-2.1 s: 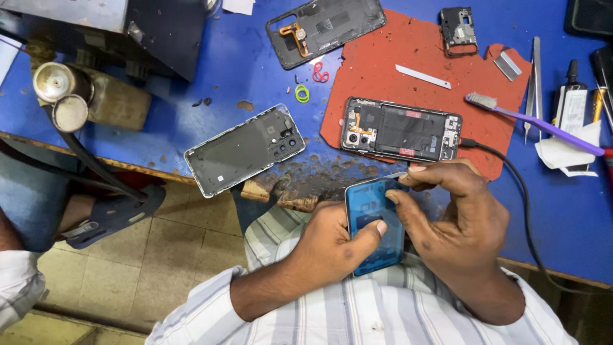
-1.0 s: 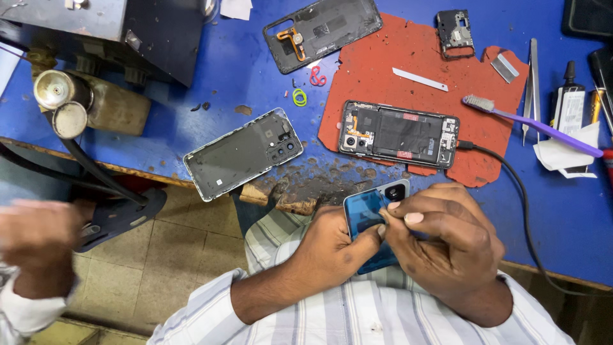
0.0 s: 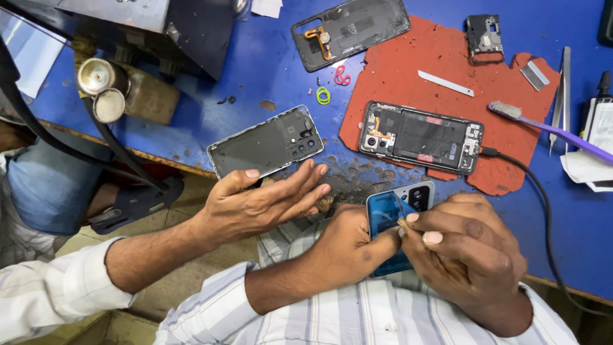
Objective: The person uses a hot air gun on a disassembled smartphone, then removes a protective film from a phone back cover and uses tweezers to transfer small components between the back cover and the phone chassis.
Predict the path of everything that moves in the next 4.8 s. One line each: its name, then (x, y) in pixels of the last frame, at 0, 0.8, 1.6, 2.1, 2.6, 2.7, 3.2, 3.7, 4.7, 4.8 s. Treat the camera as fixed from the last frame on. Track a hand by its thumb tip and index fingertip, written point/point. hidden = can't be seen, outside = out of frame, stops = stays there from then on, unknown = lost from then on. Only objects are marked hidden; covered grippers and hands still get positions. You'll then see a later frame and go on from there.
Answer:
grey phone back cover with black dotted pad: (400, 227) (396, 222) (396, 217) (394, 215) (394, 210) (392, 206) (397, 189) (385, 180) (374, 170) (378, 174)
blue protective film: (389, 228) (384, 224) (391, 227) (393, 227) (395, 225) (394, 222) (401, 214) (392, 210) (387, 199) (391, 208)
left hand: (396, 233)/(395, 238) (394, 231)/(396, 233) (396, 225)/(405, 227) (395, 226)/(407, 219) (394, 227)/(398, 183) (400, 223)/(398, 181) (383, 218)/(407, 171) (386, 199)/(398, 152) (376, 196)/(382, 149) (372, 194)/(387, 152)
right hand: (396, 226)/(440, 231) (387, 237)/(435, 243) (391, 249)/(423, 257) (400, 245)/(437, 252) (412, 238)/(423, 235) (415, 231)/(419, 233) (418, 226)/(423, 226) (415, 221)/(408, 221) (376, 239)/(402, 184) (394, 216)/(405, 183)

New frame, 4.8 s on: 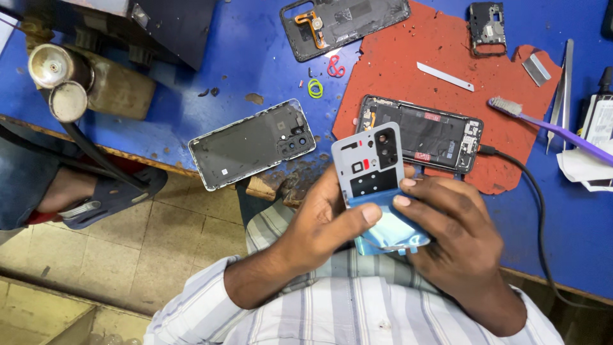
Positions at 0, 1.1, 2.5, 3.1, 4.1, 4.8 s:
grey phone back cover with black dotted pad: (374, 187) (383, 206) (364, 189) (360, 188) (354, 183) (355, 180)
blue protective film: (388, 223) (381, 221) (371, 218) (370, 215) (368, 208) (368, 206)
left hand: (369, 209)/(384, 163) (351, 185)/(401, 168) (325, 176)/(392, 174) (319, 174)/(383, 175) (308, 175)/(373, 151) (306, 180)/(355, 133)
right hand: (390, 229)/(403, 198) (410, 214)/(423, 180) (395, 229)/(400, 204) (385, 229)/(401, 197) (390, 232)/(393, 209) (380, 230)/(389, 212)

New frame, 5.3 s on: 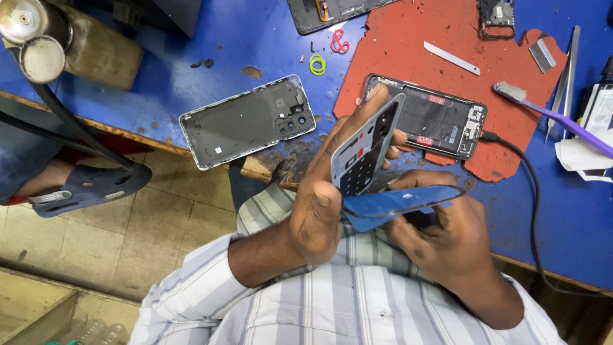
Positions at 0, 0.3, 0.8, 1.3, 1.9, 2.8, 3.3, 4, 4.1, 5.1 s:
grey phone back cover with black dotted pad: (364, 158) (354, 148) (367, 153) (411, 174) (394, 178) (383, 157) (374, 152) (348, 139) (345, 141) (307, 138)
blue protective film: (397, 203) (377, 193) (377, 190) (413, 223) (409, 242) (403, 276) (397, 275) (396, 279) (398, 296) (532, 19)
left hand: (315, 188)/(371, 96) (304, 174)/(358, 94) (322, 142)/(394, 116) (381, 181)/(421, 132) (364, 157)/(415, 135) (345, 119)/(414, 132) (333, 109)/(401, 122) (292, 131)/(367, 100) (290, 157)/(355, 87) (241, 128)/(330, 101)
right hand: (388, 211)/(401, 188) (385, 212)/(404, 193) (394, 205)/(414, 169) (404, 213)/(421, 179) (399, 254)/(413, 228) (406, 306)/(425, 298) (455, 329)/(439, 318) (453, 329)/(446, 309) (466, 338)/(454, 323) (590, 43)/(589, 27)

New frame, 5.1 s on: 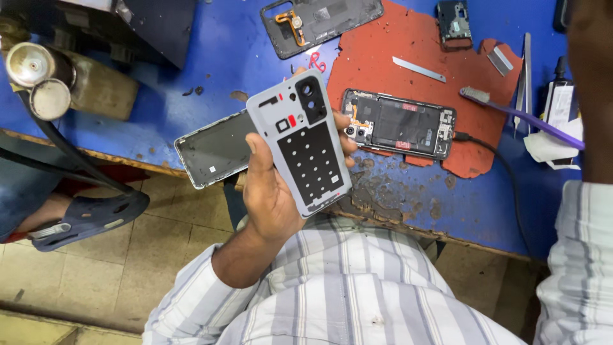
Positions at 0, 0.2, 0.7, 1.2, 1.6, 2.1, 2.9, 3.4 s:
grey phone back cover with black dotted pad: (302, 144) (285, 137) (305, 125) (315, 114) (318, 125) (324, 138) (318, 152) (303, 150)
blue protective film: (485, 28) outside (499, 4) (494, 10) stops
left hand: (243, 138)/(320, 110) (225, 130)/(307, 102) (247, 113)/(326, 94) (255, 114)/(335, 88) (262, 129)/(337, 99) (282, 187)/(323, 87) (277, 216)/(311, 96) (261, 219)/(293, 100)
right hand: (542, 43)/(539, 31) (523, 18)/(513, 8) (520, 16)/(519, 8) (390, 175)/(381, 153) (374, 183)/(376, 171) (372, 184)/(376, 177) (354, 216)/(360, 208) (346, 236)/(350, 232)

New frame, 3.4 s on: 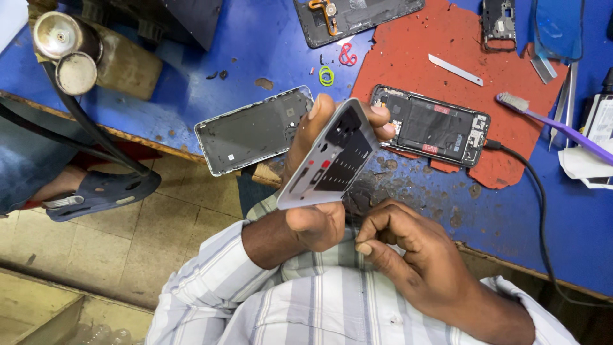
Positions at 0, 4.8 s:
grey phone back cover with black dotted pad: (330, 158) (326, 95)
left hand: (282, 227)/(323, 103) (284, 105)/(331, 55)

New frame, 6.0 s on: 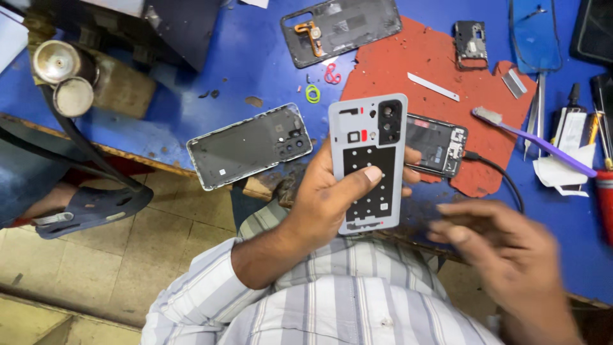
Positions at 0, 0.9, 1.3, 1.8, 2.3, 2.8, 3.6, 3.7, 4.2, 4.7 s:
grey phone back cover with black dotted pad: (369, 164) (496, 160) (476, 127) (478, 69) (472, 65) (478, 70) stops
mint green phone back cover with dark inside: (249, 147) (262, 150) (258, 145) (306, 166) (313, 168) (308, 174) (315, 187) (314, 185) (342, 189) (379, 229)
metal tweezers: (534, 115) (534, 115) (534, 115) (534, 115) (534, 115) (534, 115) (534, 99) (553, 91) (567, 164) (496, 231)
left hand: (374, 168)/(389, 132) (284, 179)/(264, 111) (267, 180)/(245, 108) (257, 158)/(313, 127) (269, 156)/(323, 128) (278, 162)/(327, 131) (290, 174)/(343, 144) (291, 174)/(343, 138) (301, 151)/(362, 121) (358, 172)/(408, 175)
right hand: (457, 232)/(450, 212) (492, 201)/(504, 180) (488, 164)/(503, 129) (499, 90)/(511, 59) (496, 79)/(518, 57) (546, 113)/(548, 109) (530, 122)/(552, 90) (540, 120)/(560, 92) (542, 178)/(562, 165) (453, 216)/(486, 210)

